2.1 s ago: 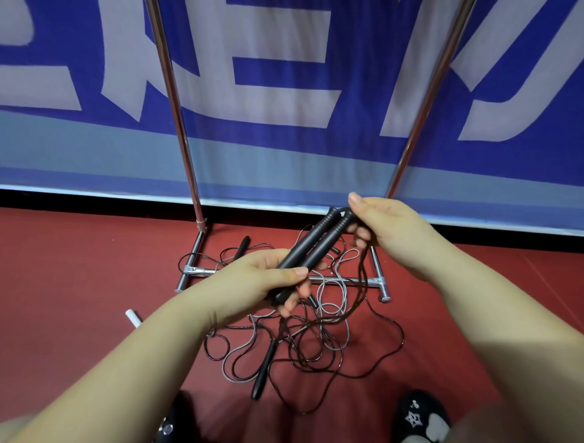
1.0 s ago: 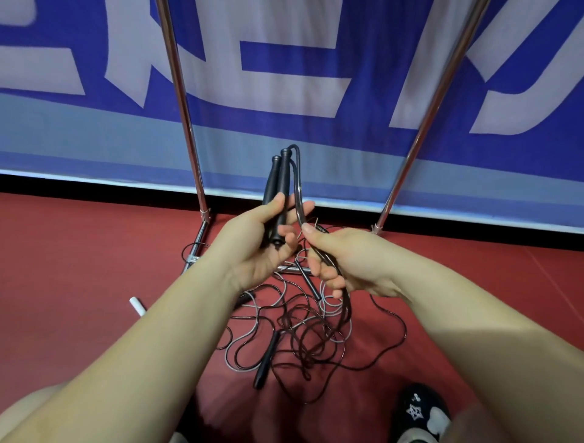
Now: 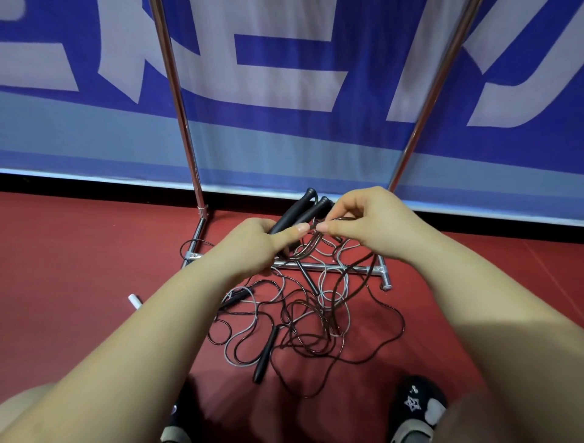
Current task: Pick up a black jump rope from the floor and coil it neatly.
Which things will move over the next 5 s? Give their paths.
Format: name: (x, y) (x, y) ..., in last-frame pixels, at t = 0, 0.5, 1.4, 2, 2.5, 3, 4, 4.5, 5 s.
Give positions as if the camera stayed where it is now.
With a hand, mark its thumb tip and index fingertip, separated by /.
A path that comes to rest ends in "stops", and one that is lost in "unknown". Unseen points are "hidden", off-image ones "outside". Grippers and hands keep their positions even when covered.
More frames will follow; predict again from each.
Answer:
black jump rope: (292, 225) (315, 262) (304, 204) (322, 177) (332, 167) (335, 176) (308, 232) (334, 242) (305, 190)
left hand: (310, 224)/(296, 247) (324, 273)/(300, 281) (299, 223)/(307, 229) (305, 179)/(283, 174) (298, 155)/(301, 173) (302, 160)/(309, 143) (296, 209)/(308, 219) unknown
right hand: (312, 227)/(326, 229) (303, 239)/(318, 231) (357, 139)/(302, 179) (353, 129)/(338, 151) (368, 117)/(348, 140) (366, 132)/(322, 150) (301, 217)/(300, 211) (312, 218)/(313, 241) (287, 207)/(275, 237)

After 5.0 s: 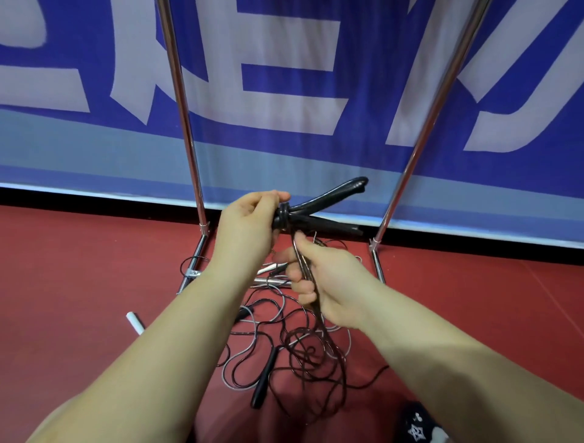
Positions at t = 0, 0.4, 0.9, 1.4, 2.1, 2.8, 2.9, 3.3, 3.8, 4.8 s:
black jump rope: (308, 216) (290, 235) (307, 273) (299, 206) (287, 236) (314, 225) (308, 213) (294, 218) (311, 199) (266, 198)
left hand: (272, 193)/(292, 197) (277, 208)/(285, 216) (294, 236)/(312, 235) (275, 188)/(294, 191) (276, 204)/(289, 205) (295, 201)/(306, 216) (287, 197)/(299, 209) (263, 194)/(278, 195) (290, 195)/(309, 207) (263, 197)/(263, 213)
right hand: (291, 231)/(278, 262) (296, 242)/(303, 246) (308, 255)/(327, 285) (285, 223)/(288, 234) (293, 240)/(307, 242) (313, 227)/(310, 242) (306, 217)/(303, 233) (290, 214)/(274, 229) (308, 200)/(316, 225) (316, 247)/(320, 252)

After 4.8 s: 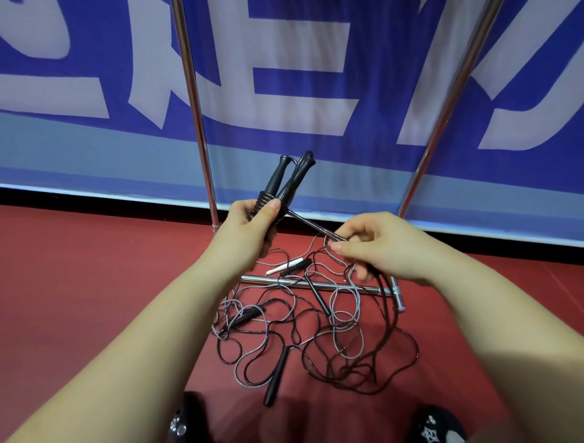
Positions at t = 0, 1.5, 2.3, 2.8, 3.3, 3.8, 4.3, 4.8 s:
black jump rope: (277, 198) (342, 277) (328, 215) (293, 203) (306, 226) (331, 269) (349, 269) (337, 222)
left hand: (275, 198)/(274, 214) (336, 294)/(339, 269) (316, 235)/(318, 230) (287, 213)/(283, 211) (303, 232)/(295, 227) (324, 285)/(319, 271) (328, 281)/(338, 260) (325, 240)/(326, 231)
right hand: (326, 247)/(330, 251) (342, 247)/(358, 275) (338, 222)/(333, 225) (321, 240)/(325, 244) (328, 229)/(338, 235) (328, 246)/(337, 249) (356, 249)/(351, 254) (347, 216)/(337, 202)

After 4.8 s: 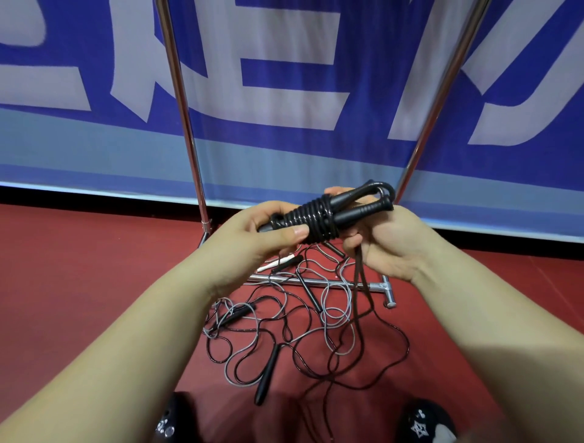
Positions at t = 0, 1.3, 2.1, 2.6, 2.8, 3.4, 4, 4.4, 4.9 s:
black jump rope: (325, 217) (296, 226) (350, 254) (326, 202) (303, 199) (326, 246) (345, 250) (323, 203) (270, 184)
left hand: (312, 236)/(314, 227) (289, 231)/(280, 224) (332, 272)/(339, 249) (310, 220)/(313, 211) (292, 213)/(293, 205) (314, 252)/(313, 242) (321, 263)/(331, 243) (313, 214)/(310, 207) (252, 192)/(247, 179)
right hand: (336, 211)/(326, 196) (330, 223)/(336, 225) (361, 222)/(359, 228) (343, 213)/(335, 220) (339, 224)/(332, 240) (347, 226)/(351, 229) (372, 228)/(366, 224) (340, 199)/(339, 190) (304, 194)/(289, 213)

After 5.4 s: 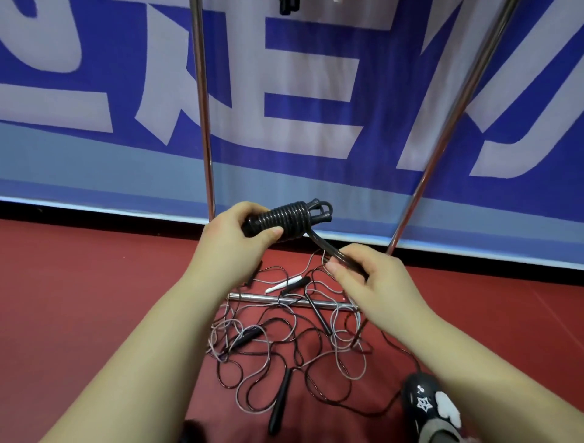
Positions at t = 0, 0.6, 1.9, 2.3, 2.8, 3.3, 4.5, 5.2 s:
black jump rope: (287, 221) (341, 268) (348, 230) (344, 230) (344, 238) (342, 244) (340, 277) (371, 275)
left hand: (279, 225)/(273, 215) (329, 274)/(333, 259) (335, 241)/(332, 238) (336, 244)/(335, 230) (353, 259)/(350, 231) (344, 257)/(348, 243) (330, 278)/(344, 270) (352, 293)/(365, 267)
right hand: (327, 264)/(333, 275) (361, 250)/(371, 254) (379, 212)/(363, 230) (368, 214)/(368, 242) (372, 222)/(355, 233) (366, 220)/(361, 259) (343, 249)/(349, 261) (372, 251)/(382, 262)

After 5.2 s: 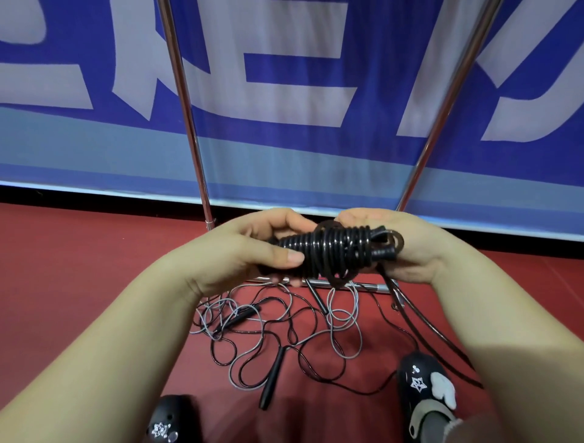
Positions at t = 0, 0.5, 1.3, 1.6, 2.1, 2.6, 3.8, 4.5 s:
black jump rope: (330, 252) (273, 190) (332, 254) (350, 232) (333, 208) (327, 217) (304, 256) (298, 253)
left hand: (302, 272)/(323, 243) (264, 200)/(266, 182) (321, 275)/(338, 240) (340, 258)/(351, 224) (321, 223)/(340, 205) (329, 241)/(322, 202) (303, 193)/(341, 217) (315, 188)/(328, 225)
right hand: (336, 224)/(344, 237) (327, 218)/(310, 236) (344, 215)/(351, 223) (368, 185)/(349, 193) (356, 177)/(343, 197) (347, 188)/(342, 217) (334, 212)/(334, 241) (337, 197)/(314, 183)

